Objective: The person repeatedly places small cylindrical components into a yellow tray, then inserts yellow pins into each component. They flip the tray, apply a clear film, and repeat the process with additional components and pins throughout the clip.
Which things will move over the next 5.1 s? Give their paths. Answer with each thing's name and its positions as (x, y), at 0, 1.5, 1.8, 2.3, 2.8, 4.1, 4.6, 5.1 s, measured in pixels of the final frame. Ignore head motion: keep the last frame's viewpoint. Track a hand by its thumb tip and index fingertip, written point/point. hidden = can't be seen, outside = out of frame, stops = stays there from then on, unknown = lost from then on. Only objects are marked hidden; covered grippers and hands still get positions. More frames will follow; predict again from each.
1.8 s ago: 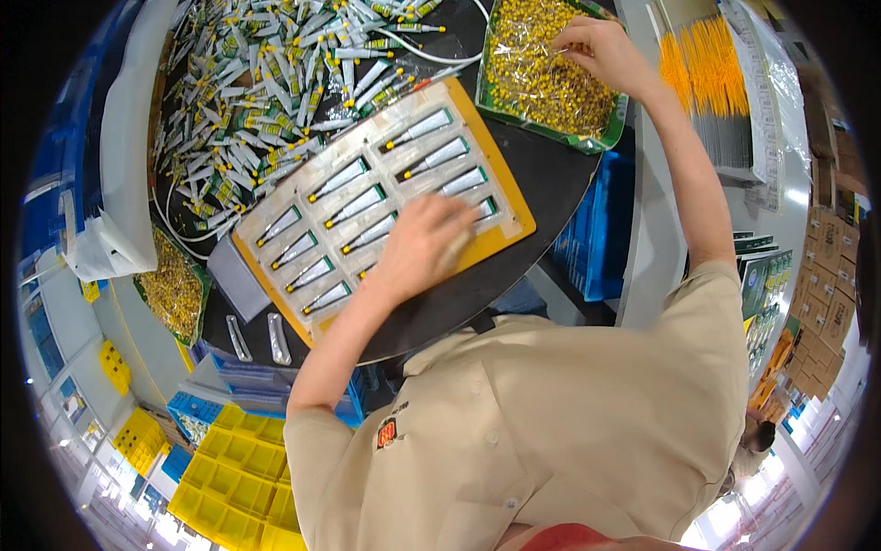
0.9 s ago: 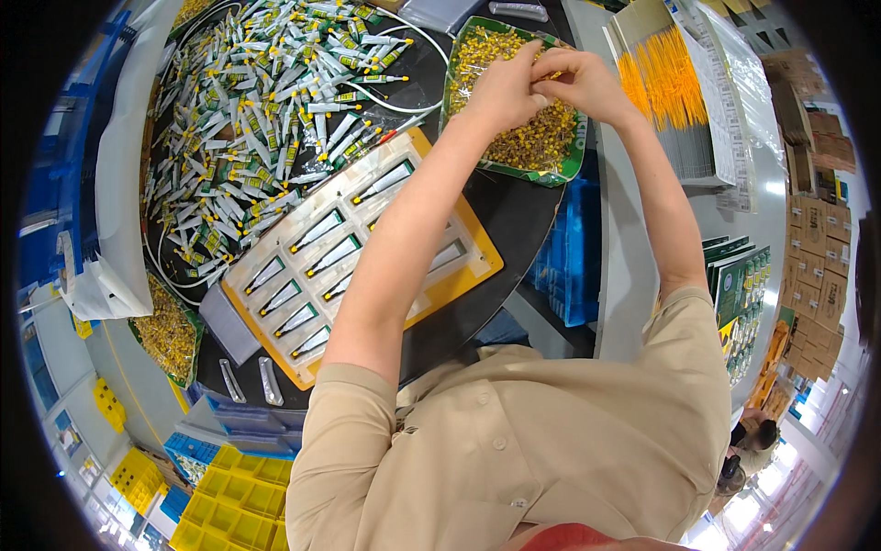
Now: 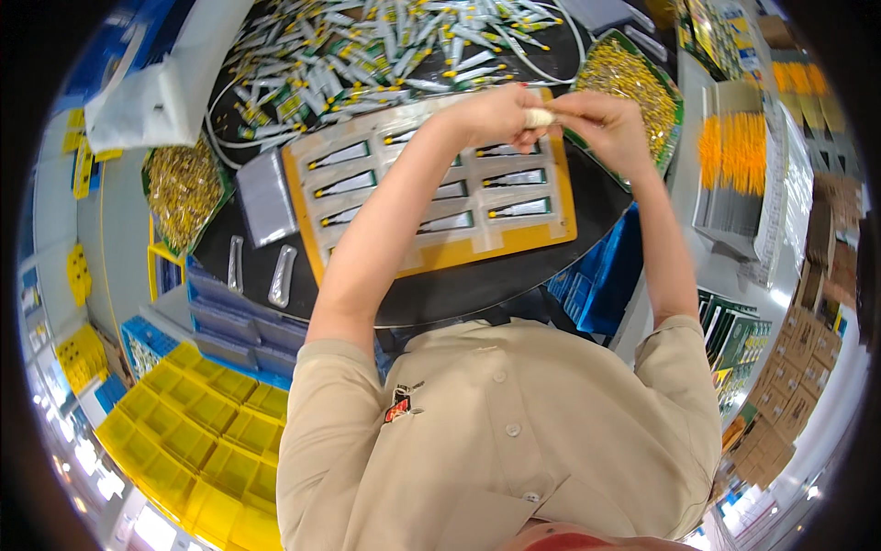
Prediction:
left hand: (553, 121)/(550, 135) (339, 151)/(342, 138) (328, 163)/(337, 144) (198, 177)/(196, 170) (161, 181)/(158, 174) (357, 255)/(365, 244) (365, 277)/(377, 256) (470, 172)/(482, 157)
right hand: (561, 116)/(550, 103) (523, 126)/(525, 117) (530, 129)/(532, 119) (467, 167)/(462, 155) (371, 200)/(367, 189) (450, 191)/(449, 187) (531, 200)/(529, 185) (531, 136)/(527, 126)

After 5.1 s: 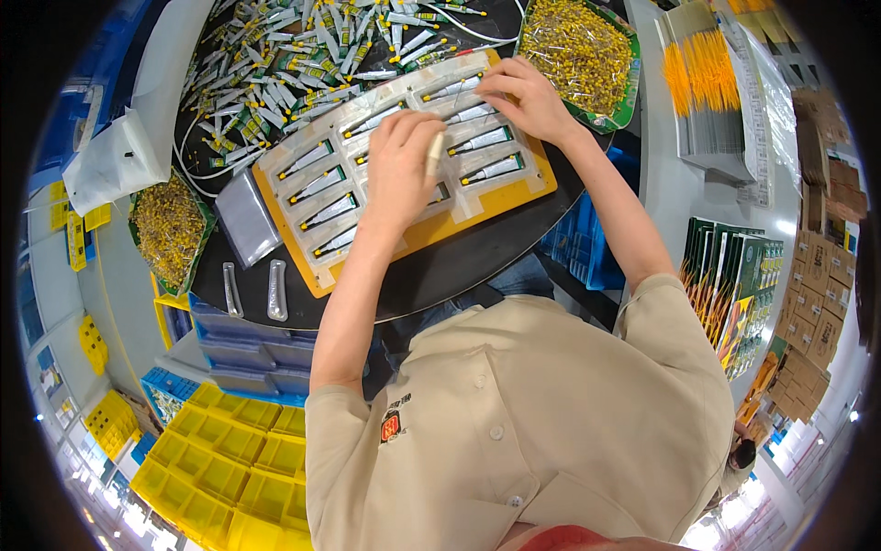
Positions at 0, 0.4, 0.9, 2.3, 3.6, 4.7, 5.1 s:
round black turntable: (365, 110) (365, 110) (365, 110) (365, 110) (365, 110) (341, 91) (360, 76)
yellow slotted tray: (406, 165) (406, 165) (406, 165) (406, 165) (406, 165) (269, 228) (195, 194)
yellow slotted tray: hidden hidden hidden hidden hidden outside (504, 67)
green box of yellow pins: (578, 58) (578, 58) (578, 58) (578, 58) (578, 58) (485, 203) (316, 255)
printed backing card: hidden hidden hidden hidden (416, 193) (257, 245) (178, 210)
printed backing card: hidden hidden hidden hidden hidden (546, 8) (523, 83)
stack of clear plastic sheets: (248, 218) (248, 218) (248, 218) (248, 218) (248, 218) (156, 210) hidden
stack of clear plastic sheets: hidden hidden hidden hidden hidden (527, 70) (424, 165)
stack of clear blister shells: hidden hidden hidden hidden hidden (599, 111) (473, 230)
stack of clear blister shells: hidden hidden hidden hidden hidden (586, 140) (433, 261)
left hand: (433, 146)/(440, 127) (342, 290)/(347, 278) (357, 279)/(359, 271) (249, 256)/(245, 241) (374, 175)/(349, 134) (347, 229)/(345, 198) (405, 316)/(421, 309)
right hand: (487, 99)/(480, 90) (460, 86)/(464, 80) (499, 123)/(495, 116) (659, 42)/(659, 28) (504, 253)/(478, 255) (514, 265)/(507, 278) (550, 97)/(552, 70)

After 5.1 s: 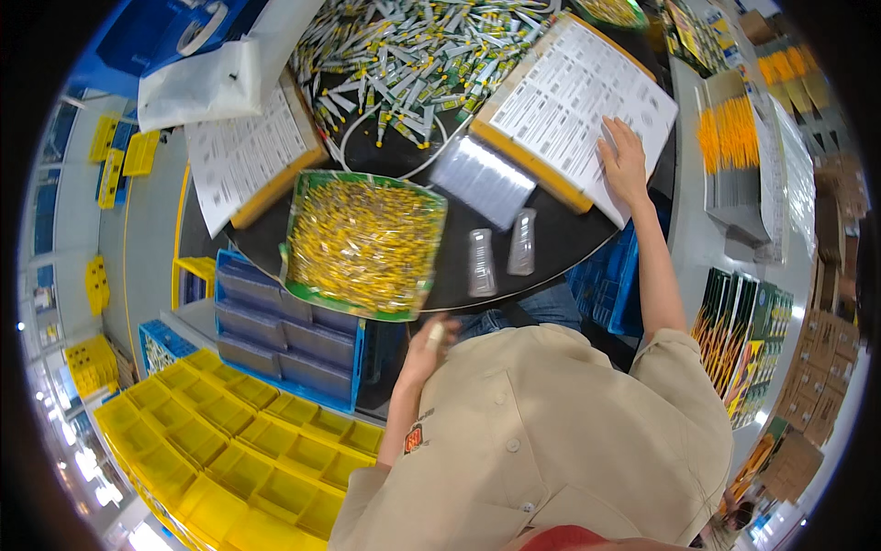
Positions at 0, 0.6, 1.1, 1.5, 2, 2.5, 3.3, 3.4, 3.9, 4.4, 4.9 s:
yellow slotted tray: (564, 110) (461, 171) (454, 174) stops
green box of yellow pins: (363, 242) (234, 175) stops
green box of yellow pins: (608, 11) (631, 100) stops
printed backing card: (585, 117) (458, 195) (436, 203) (719, 193) (754, 360) (769, 328) stops
stack of clear plastic sheets: (483, 180) (316, 188) (307, 185) stops
stack of clear blister shells: (522, 241) (308, 253) (297, 249) (309, 246) (281, 250) (421, 196) (383, 225) (375, 231) (390, 274) (438, 191) (440, 216)
stack of clear blister shells: (480, 262) (275, 248) (270, 239) stops
left hand: (437, 318)/(451, 318) (248, 264)/(266, 257) (404, 302)/(399, 298) (305, 243)/(294, 224) (290, 249)/(277, 234) (430, 183)/(434, 179) (390, 209)/(389, 226) (379, 215)/(381, 229) (398, 254)/(398, 264) (445, 180)/(439, 185) (446, 200)/(443, 211)
right hand: (601, 140)/(605, 118) (501, 194)/(487, 168) (388, 226)/(363, 242) (811, 302)/(812, 305) (743, 430)/(741, 439) (452, 201)/(453, 195) (395, 169)/(381, 151) (387, 190)/(379, 170) (397, 229)/(396, 220) (459, 119)/(452, 104) (465, 198)/(458, 187)

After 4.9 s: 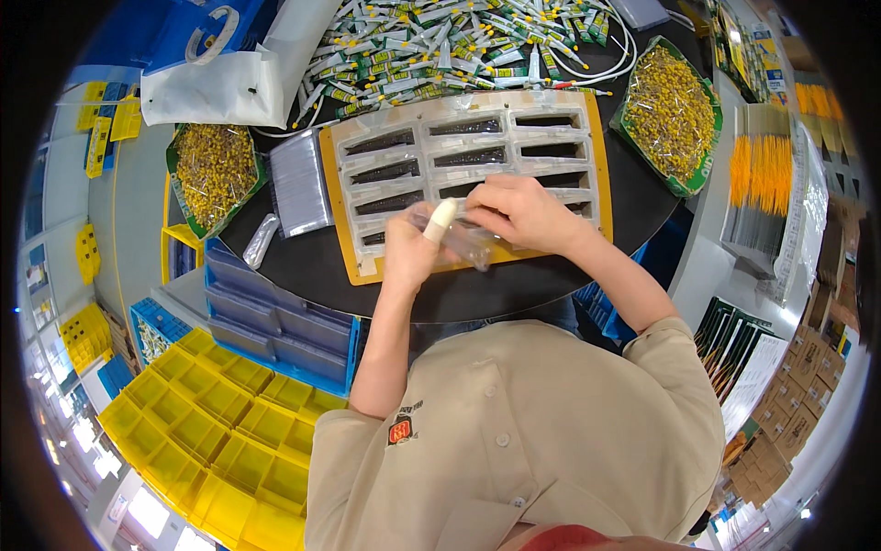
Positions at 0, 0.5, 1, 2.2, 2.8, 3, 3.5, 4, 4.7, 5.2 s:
stack of clear blister shells: (453, 238) (489, 275) (525, 179) (260, 238) hidden hidden hidden hidden hidden hidden
small yellow-capped glue tube: hidden hidden hidden hidden (538, 48) (554, 105) (551, 120) stops
small yellow-capped glue tube: hidden hidden hidden hidden hidden hidden (400, 79) (393, 170) stops
small yellow-capped glue tube: hidden hidden hidden hidden hidden hidden hidden hidden (372, 148) (400, 234)
left hand: (459, 214)/(454, 223) (487, 248)/(482, 253) (521, 160)/(516, 167) (249, 257)/(243, 225) (308, 133)/(299, 111) (417, 53)/(418, 32) (392, 94)/(398, 75) (379, 127)/(384, 109) (367, 163)/(367, 147) (414, 191)/(405, 153)
right hand: (481, 214)/(474, 199) (490, 213)/(488, 198) (546, 186)/(537, 172) (547, 205)/(534, 171) (553, 70)/(541, 61) (587, 126)/(570, 110) (494, 73)/(486, 57) (466, 100)/(457, 94) (428, 90)/(418, 86) (454, 73)/(437, 59)

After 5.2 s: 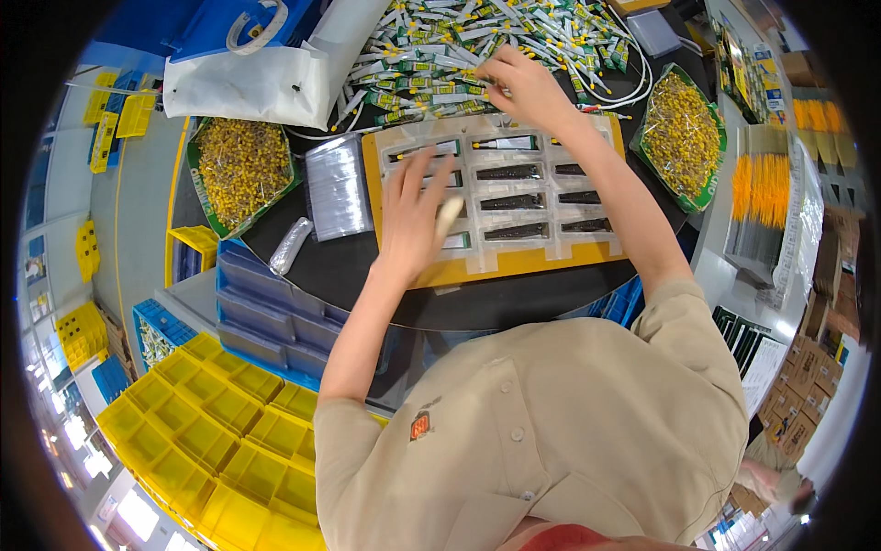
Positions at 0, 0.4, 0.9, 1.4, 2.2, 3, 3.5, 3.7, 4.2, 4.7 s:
small yellow-capped glue tube: (475, 73) (509, 174) (515, 171) stops
small yellow-capped glue tube: hidden hidden (427, 148) (434, 212) stops
small yellow-capped glue tube: hidden hidden (514, 136) (520, 202) stops
left hand: (453, 202)/(448, 164) (425, 148)/(426, 115) (411, 160)/(416, 144) (443, 143)/(451, 127) (513, 242)/(517, 231) (508, 70)/(506, 60) (573, 237)/(588, 230) (575, 238)/(591, 230) (642, 145)/(661, 136) (672, 124)/(683, 110)
right hand: (492, 91)/(478, 76) (529, 157)/(524, 151) (534, 151)/(532, 138) (548, 88)/(555, 79) (578, 59)/(585, 51) (645, 160)/(637, 145) (657, 149)/(653, 127) (652, 147)/(654, 133) (671, 148)/(672, 135) (696, 137)/(695, 131)

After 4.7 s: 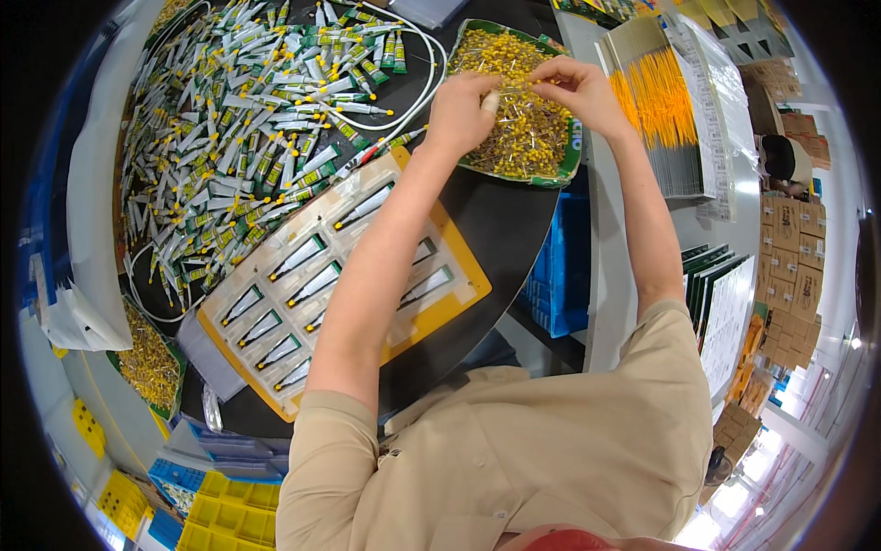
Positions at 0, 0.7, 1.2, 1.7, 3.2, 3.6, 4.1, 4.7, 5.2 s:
bunch of yellow-headed pins: (496, 91) (525, 87) (345, 243) (242, 347) (324, 285) (354, 252) (382, 230) (329, 347) hidden
left hand: (491, 96)/(500, 69) (522, 107)/(522, 78) (343, 267)/(345, 256) (247, 364)/(254, 360) (311, 303)/(309, 294) (341, 267)/(340, 261) (369, 242)/(367, 232) (320, 360)/(318, 351) (266, 325)/(263, 306)
right hand: (531, 92)/(527, 85) (524, 90)/(519, 83) (352, 249)/(337, 239) (248, 292)/(241, 291) (397, 186)/(391, 179) (406, 197)/(399, 190) (418, 211)/(408, 204) (342, 336)/(334, 331) (356, 302)/(349, 300)

